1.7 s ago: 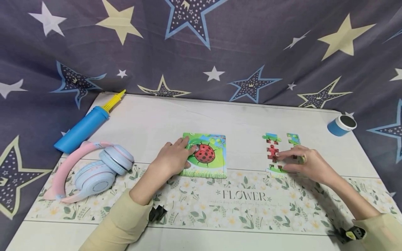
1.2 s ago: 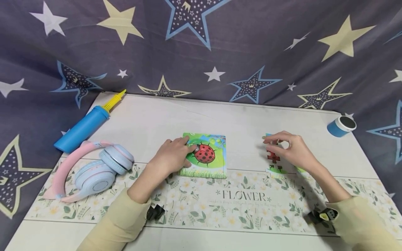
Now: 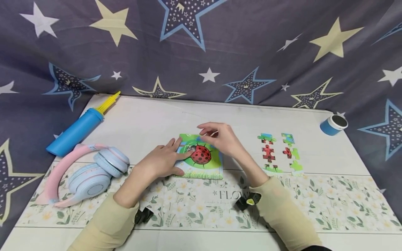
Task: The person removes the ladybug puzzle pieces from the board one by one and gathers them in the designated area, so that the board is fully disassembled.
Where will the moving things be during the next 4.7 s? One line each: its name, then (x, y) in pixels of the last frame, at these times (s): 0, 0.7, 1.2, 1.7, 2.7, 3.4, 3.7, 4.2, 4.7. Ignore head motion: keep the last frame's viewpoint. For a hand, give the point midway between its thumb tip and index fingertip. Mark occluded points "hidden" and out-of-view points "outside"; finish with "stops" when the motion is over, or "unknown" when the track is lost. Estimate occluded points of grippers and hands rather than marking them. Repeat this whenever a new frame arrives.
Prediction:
green corner puzzle piece with ladybug antennae: (187, 140) (187, 140) (187, 141) (186, 140) (186, 141) (186, 140) (187, 140) (193, 139) (206, 137)
right hand: (196, 133) (187, 142) (188, 143) (187, 142) (187, 141) (187, 141) (187, 140) (192, 138) (205, 136)

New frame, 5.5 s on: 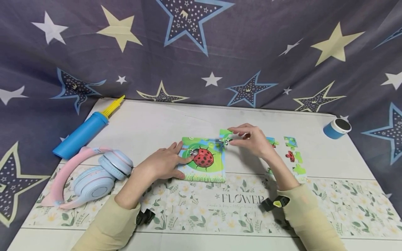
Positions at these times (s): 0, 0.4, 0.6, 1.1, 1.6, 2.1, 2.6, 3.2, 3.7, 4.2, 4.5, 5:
green corner puzzle piece with ladybug antennae: (225, 136) (233, 136) (236, 136) (241, 136) (246, 137) (247, 139) stops
right hand: (225, 135) (233, 135) (236, 135) (241, 135) (245, 136) (246, 139) (247, 139) (247, 129) (226, 125) (202, 132) (192, 141) (187, 150)

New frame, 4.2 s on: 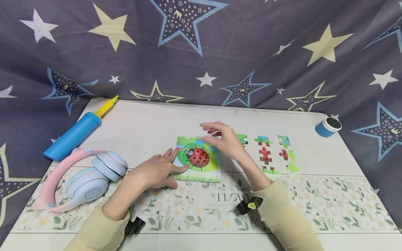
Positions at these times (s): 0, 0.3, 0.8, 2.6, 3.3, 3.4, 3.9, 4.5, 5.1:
green and red puzzle piece with ladybug head: (184, 156) (184, 156) (184, 156) (184, 156) (185, 156) (184, 156) (185, 156) (186, 154) (202, 147)
right hand: (197, 132) (187, 141) (182, 150) (182, 155) (182, 154) (182, 154) (182, 154) (184, 152) (200, 148)

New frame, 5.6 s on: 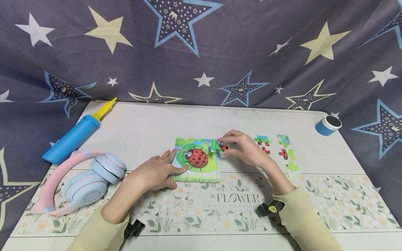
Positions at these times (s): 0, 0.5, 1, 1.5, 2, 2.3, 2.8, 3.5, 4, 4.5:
green and red puzzle piece with ladybug head: (218, 146) (236, 144) (242, 146) (244, 152) stops
right hand: (216, 147) (233, 145) (239, 147) (240, 152) (240, 155) (240, 155) (240, 154) (229, 146) (208, 145) (189, 148)

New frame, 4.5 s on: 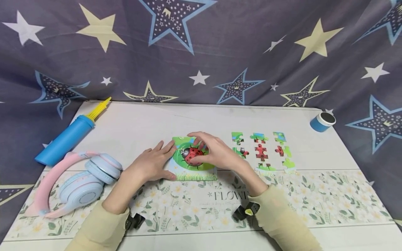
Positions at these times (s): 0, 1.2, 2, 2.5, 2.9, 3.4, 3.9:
pale green corner puzzle piece with grass: (179, 172) (179, 171) (178, 170) (179, 170) (179, 170) (180, 169) (192, 165)
right hand: (186, 147) (176, 166) (177, 166) (176, 166) (176, 166) (178, 164) (189, 163)

